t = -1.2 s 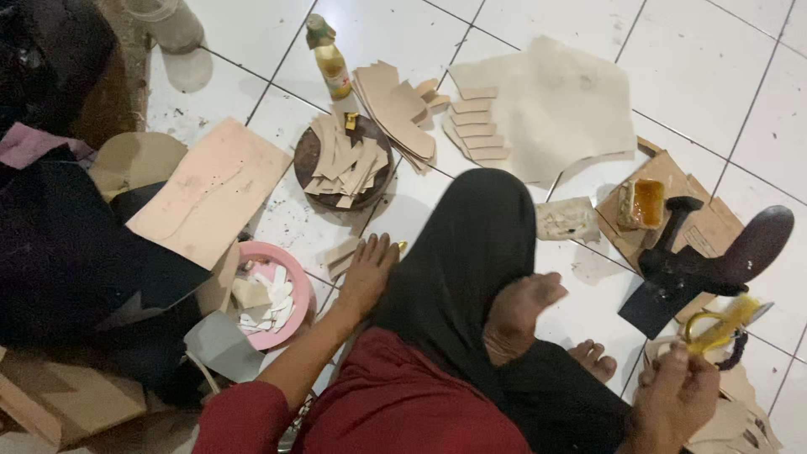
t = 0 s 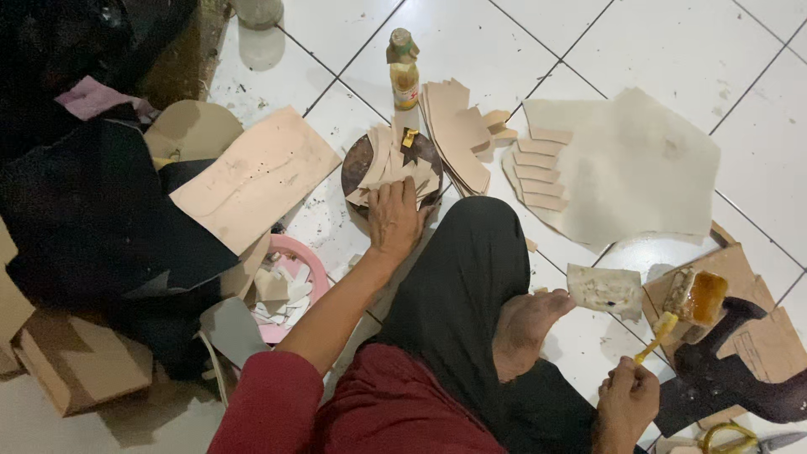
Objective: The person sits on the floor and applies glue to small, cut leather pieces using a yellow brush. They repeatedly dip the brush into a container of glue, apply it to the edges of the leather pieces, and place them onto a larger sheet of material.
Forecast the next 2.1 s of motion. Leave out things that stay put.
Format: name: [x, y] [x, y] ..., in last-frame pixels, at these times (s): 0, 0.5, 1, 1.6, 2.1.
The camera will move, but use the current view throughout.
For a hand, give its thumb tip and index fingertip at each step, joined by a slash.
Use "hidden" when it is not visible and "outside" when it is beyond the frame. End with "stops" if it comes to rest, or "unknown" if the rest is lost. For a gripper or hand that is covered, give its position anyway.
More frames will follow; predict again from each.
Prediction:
bunch of small tan leather pieces: [397, 179] [408, 186] [368, 145] [403, 176] [407, 181]
left hand: [428, 207]/[409, 179] [399, 200]/[411, 187] [359, 157]/[358, 152] [405, 190]/[412, 170] [401, 200]/[401, 190]

